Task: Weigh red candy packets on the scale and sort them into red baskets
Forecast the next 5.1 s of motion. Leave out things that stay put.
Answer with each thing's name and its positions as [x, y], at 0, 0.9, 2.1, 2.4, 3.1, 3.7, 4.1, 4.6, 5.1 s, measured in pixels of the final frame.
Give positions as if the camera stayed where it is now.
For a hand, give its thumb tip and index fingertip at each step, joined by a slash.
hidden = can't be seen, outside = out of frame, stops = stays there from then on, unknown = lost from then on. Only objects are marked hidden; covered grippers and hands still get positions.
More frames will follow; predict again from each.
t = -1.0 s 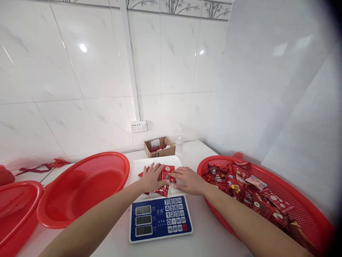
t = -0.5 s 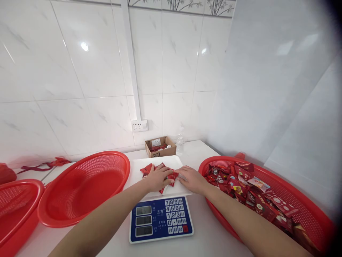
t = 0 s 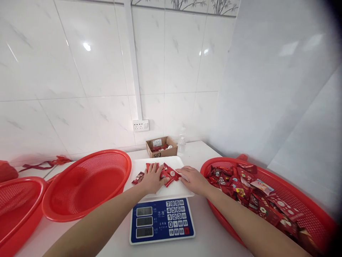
red candy packet with white edges: [149, 167] hidden [114, 181] stops
bunch of red candy packets: [169, 174] [167, 177] [171, 178] [169, 177] [153, 168] [107, 166] [101, 188] [101, 188] [106, 190]
left hand: [169, 176]/[163, 165] [166, 189]/[160, 172] [172, 174]/[165, 161] [181, 173]/[172, 164] [157, 165]/[153, 159] [114, 161]/[111, 162] [112, 164]/[109, 165] [111, 179]/[109, 177] [111, 186]/[109, 185]
right hand: [180, 177]/[174, 170] [180, 177]/[176, 167] [181, 173]/[178, 166] [182, 173]/[178, 166] [183, 173]/[179, 166] stops

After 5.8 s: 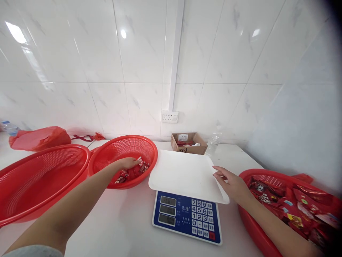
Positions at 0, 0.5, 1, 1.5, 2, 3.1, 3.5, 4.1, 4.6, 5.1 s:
bunch of red candy packets: [134, 171] [142, 169] [131, 173] stops
orange and white candy packet: hidden hidden hidden [266, 222] [259, 210] [194, 161] [199, 164] [190, 166] [179, 167] [179, 166]
left hand: [144, 158]/[137, 166] [147, 175]/[148, 167] [144, 160]/[144, 160] [152, 185]/[152, 177] [153, 193]/[153, 184] [152, 192]/[152, 183] stops
right hand: [215, 173]/[211, 168] [216, 173]/[212, 167] [216, 173]/[212, 168] [255, 202]/[251, 185] [263, 219]/[261, 204] [197, 160]/[199, 163] [201, 162]/[204, 165] [194, 162]/[193, 159] [183, 184]/[180, 173] [230, 183]/[224, 172]

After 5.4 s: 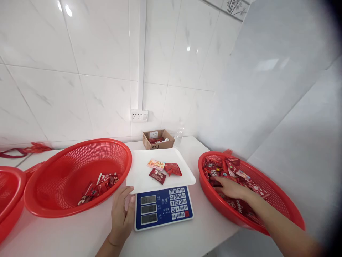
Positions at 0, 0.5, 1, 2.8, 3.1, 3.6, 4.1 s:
red and white candy packet: hidden hidden [203, 170] [167, 177] stops
right hand: [214, 186]/[209, 178] [217, 189]/[213, 189] [209, 164]/[204, 164] [209, 183]/[205, 179] [211, 183]/[211, 184] [210, 159]/[213, 167] [165, 160]/[169, 161]

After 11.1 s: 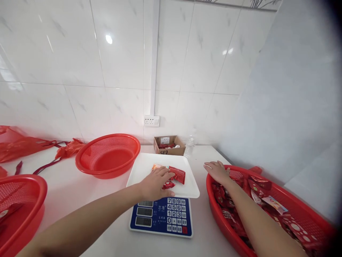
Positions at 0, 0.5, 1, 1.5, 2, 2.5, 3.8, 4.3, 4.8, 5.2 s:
orange and white candy packet: [156, 167] [156, 167] [156, 167] [159, 169] [161, 170] [152, 177] [100, 167] stops
maroon candy packet: [157, 176] [157, 176] [157, 176] [163, 173] [160, 173] [150, 179] hidden hidden hidden hidden
plain red candy packet: [177, 174] [177, 174] [174, 173] [178, 175] [161, 167] [152, 170] [115, 163] stops
red candy packet with dark picture: hidden hidden hidden hidden hidden hidden hidden hidden [163, 171] [149, 169]
left hand: [175, 195]/[176, 176] [166, 187]/[173, 181] [139, 161]/[139, 154] [166, 176]/[165, 170] [155, 155]/[164, 166] [153, 170]/[151, 164] [121, 181]/[116, 168] [121, 182]/[119, 171] [121, 183]/[120, 173] [120, 183]/[120, 173]
right hand: [205, 165]/[204, 164] [206, 165]/[204, 164] [172, 179]/[171, 165] [181, 180]/[174, 173] [163, 160]/[161, 158] [156, 177]/[155, 165] [214, 205]/[209, 202] [221, 197]/[219, 201] [165, 165]/[166, 169] [168, 171]/[168, 166]

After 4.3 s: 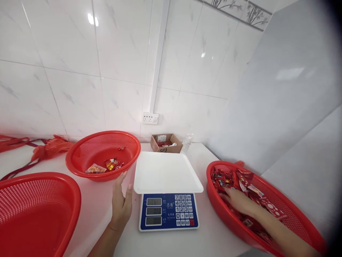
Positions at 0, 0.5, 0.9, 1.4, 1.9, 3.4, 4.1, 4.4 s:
red candy packet with dark picture: hidden [171, 169] [155, 168] stops
left hand: [130, 184]/[126, 172] [130, 185]/[127, 174] [129, 185]/[128, 175] [131, 183]/[129, 174] stops
right hand: [221, 189]/[219, 193] [174, 163]/[173, 167] [176, 169]/[174, 163] [227, 204]/[216, 197] [220, 201]/[214, 196] [184, 163]/[179, 159] [201, 167]/[197, 162] [174, 161]/[170, 153]

